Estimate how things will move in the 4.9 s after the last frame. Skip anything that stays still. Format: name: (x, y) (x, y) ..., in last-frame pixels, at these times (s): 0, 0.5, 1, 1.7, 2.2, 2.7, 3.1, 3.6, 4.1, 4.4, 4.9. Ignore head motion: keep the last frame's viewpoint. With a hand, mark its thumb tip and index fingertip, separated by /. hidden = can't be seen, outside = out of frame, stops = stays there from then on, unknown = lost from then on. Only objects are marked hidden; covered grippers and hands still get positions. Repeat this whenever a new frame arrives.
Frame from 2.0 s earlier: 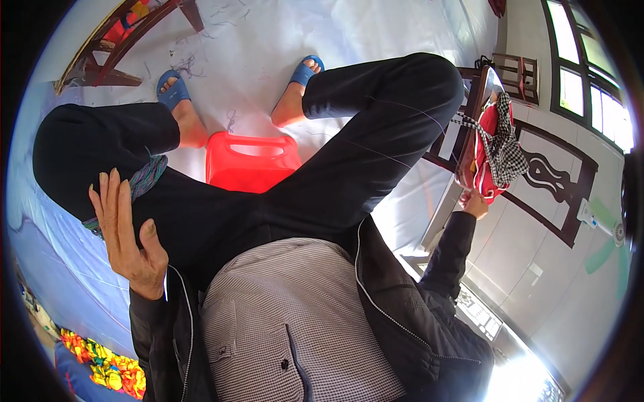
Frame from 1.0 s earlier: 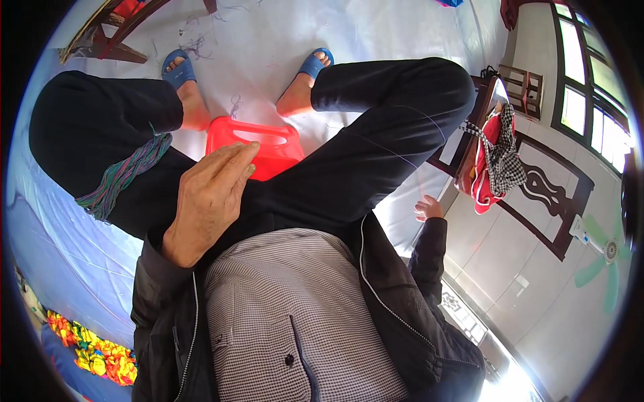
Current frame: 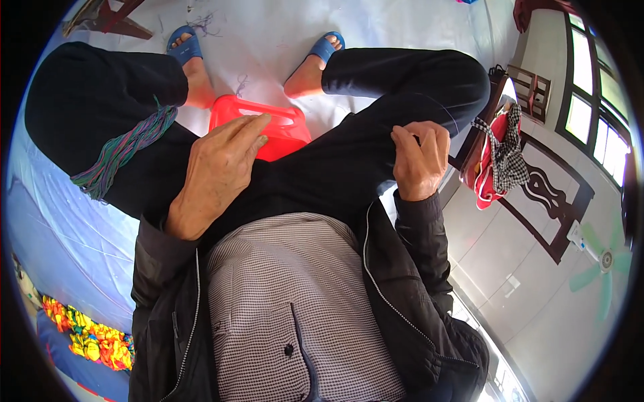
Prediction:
thin purple thread: (428, 126) (423, 142) (420, 141) (422, 130) hidden hidden hidden hidden hidden hidden hidden
right hand: (402, 136)/(403, 130) (454, 170)/(456, 166) (456, 170)/(462, 162) (407, 138)/(413, 131) (411, 129)/(414, 127) (299, 89)/(301, 87) (293, 85)/(295, 82) (285, 87)/(290, 83) (284, 86)/(289, 82) (284, 88)/(289, 83) (319, 78)/(325, 78)

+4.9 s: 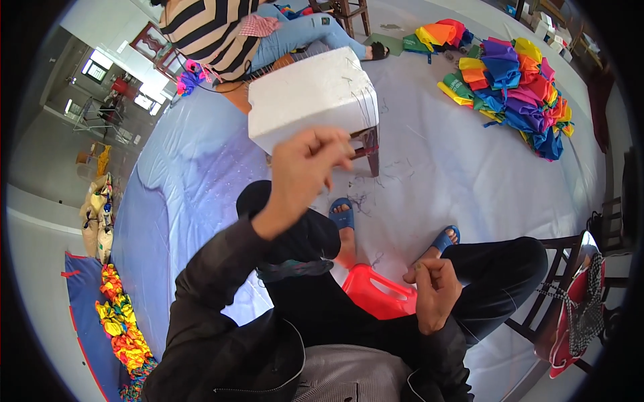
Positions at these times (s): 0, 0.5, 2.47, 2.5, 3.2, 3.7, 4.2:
sewing needle: (351, 143) (411, 246) (409, 250) (409, 251) (408, 252) (406, 252) (405, 258)
left hand: (342, 143)/(346, 141) (408, 255)/(413, 244) (405, 259)/(411, 249) (405, 259)/(411, 249) (404, 260)/(409, 251) (399, 259)/(404, 252) (393, 260)/(400, 255)
right hand: (418, 266)/(421, 266) (415, 256)/(423, 257) (408, 254)/(418, 258) (408, 254)/(418, 258) (413, 254)/(415, 253) (408, 253)/(413, 251) (425, 257)/(427, 254)

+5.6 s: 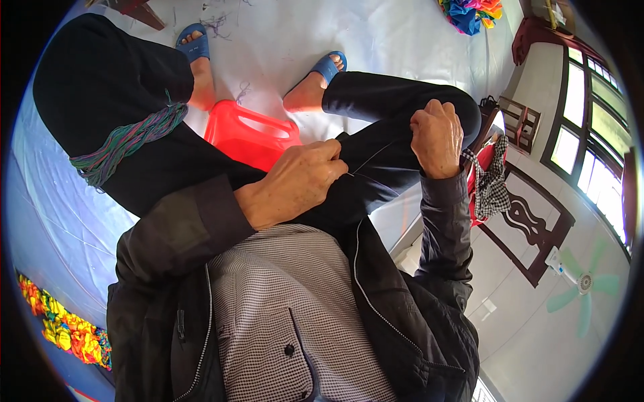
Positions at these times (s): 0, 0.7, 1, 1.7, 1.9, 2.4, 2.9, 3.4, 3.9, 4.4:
thin purple thread: (372, 158) (369, 149) (374, 154) (378, 159) (377, 157) (377, 158) (377, 160) (369, 153) (412, 128) (435, 101)
sewing needle: (349, 174) (347, 172) (341, 173) (336, 177) (335, 177) (333, 177) (334, 176) (325, 167) (266, 104) (243, 85)
left hand: (332, 174)/(340, 169) (331, 171)/(337, 168) (326, 173)/(332, 170) (318, 176)/(329, 172) (317, 176)/(327, 171) (316, 177)/(327, 171) (317, 176)/(326, 170) (312, 168)/(319, 163) (260, 122)/(265, 119) (243, 98)/(245, 88)
right hand: (418, 122)/(418, 123) (431, 122)/(433, 119) (441, 115)/(437, 112) (461, 111)/(451, 110) (460, 110)/(451, 109) (462, 111)/(453, 109) (462, 111)/(453, 109) (459, 109)/(450, 108) (554, 166)/(550, 168) (566, 154)/(557, 154)

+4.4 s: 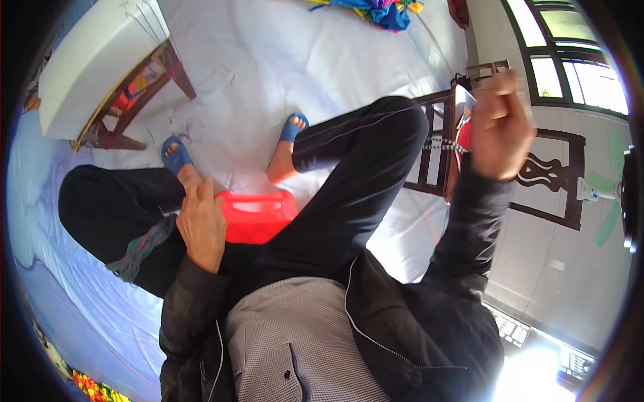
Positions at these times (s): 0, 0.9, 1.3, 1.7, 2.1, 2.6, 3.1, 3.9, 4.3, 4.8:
thin purple thread: (347, 129) (276, 151) (279, 145) (266, 122) (268, 132) (258, 136) (258, 137) (254, 147) stops
sewing needle: (213, 183) (278, 158) (279, 157) (272, 151) (266, 145) (256, 137) (263, 136) hidden hidden hidden
left hand: (218, 193)/(216, 185) (271, 172)/(277, 164) (268, 170)/(276, 164) (247, 143)/(242, 107) (262, 148)/(266, 128) (243, 145)/(250, 141) (235, 148)/(240, 144) (239, 161)/(244, 154) (242, 162)/(245, 158) (236, 161)/(238, 163)
right hand: (515, 84)/(504, 91) (296, 94)/(282, 98) (302, 88)/(287, 93) (278, 115)/(270, 115) (273, 120)/(262, 117) (269, 132)/(259, 126) (277, 132)/(267, 125) (262, 142)/(256, 136) (264, 139)/(257, 140) (265, 137)/(255, 141)

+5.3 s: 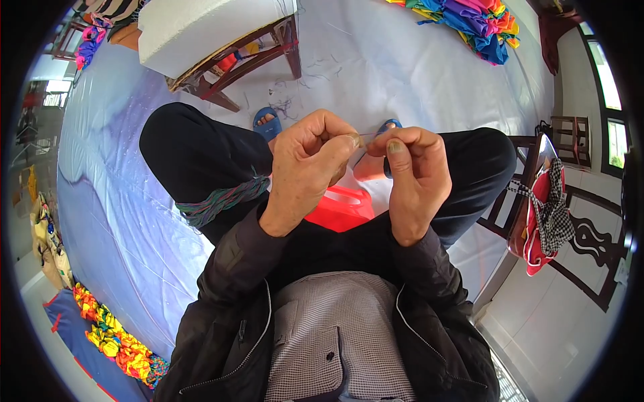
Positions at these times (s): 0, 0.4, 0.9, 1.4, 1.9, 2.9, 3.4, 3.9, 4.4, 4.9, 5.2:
thin purple thread: (369, 136) (367, 138) (367, 139) (368, 139) (374, 136) (371, 146) (377, 148) (388, 148) (391, 150) (383, 163) (384, 170)
sewing needle: hidden hidden hidden hidden hidden (371, 146) (377, 148) (387, 150) hidden hidden hidden
left hand: (349, 139)/(352, 145) (352, 140)/(355, 146) (353, 142)/(355, 148) (351, 141)/(355, 148) (348, 140)/(355, 145) (360, 149)/(363, 149) (362, 153)/(364, 151) (374, 161)/(381, 152) (379, 168)/(384, 157) (376, 163)/(380, 155) (376, 164)/(382, 155)
right hand: (391, 140)/(388, 135) (379, 141)/(378, 133) (376, 143)/(375, 136) (382, 142)/(380, 135) (401, 140)/(400, 130) (385, 152)/(389, 137) (393, 153)/(392, 145) (403, 148)/(387, 141) (400, 149)/(397, 135) (387, 168)/(390, 162) (385, 178)/(393, 174)

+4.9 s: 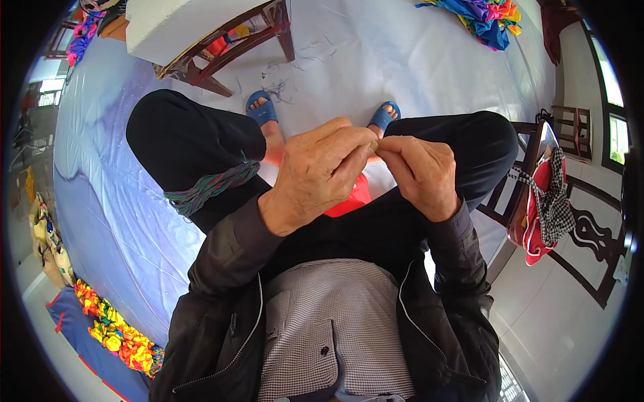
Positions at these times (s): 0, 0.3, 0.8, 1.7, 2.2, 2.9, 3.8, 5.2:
thin purple thread: (377, 145) (379, 152) (379, 155) (375, 157) (369, 163) (345, 152) (336, 151) (382, 157)
left hand: (370, 144)/(374, 136) (370, 145)/(376, 136) (365, 148)/(371, 141) (353, 154)/(357, 151) (345, 158)/(347, 155) (325, 157)/(327, 155) (316, 149)/(323, 145) (340, 156)/(346, 153)
right hand: (382, 150)/(386, 143) (380, 160)/(389, 157) (377, 165)/(390, 161) (382, 173)/(397, 170) (383, 178)/(399, 176) (362, 152)/(364, 130) (347, 147)/(345, 132) (444, 143)/(435, 144)

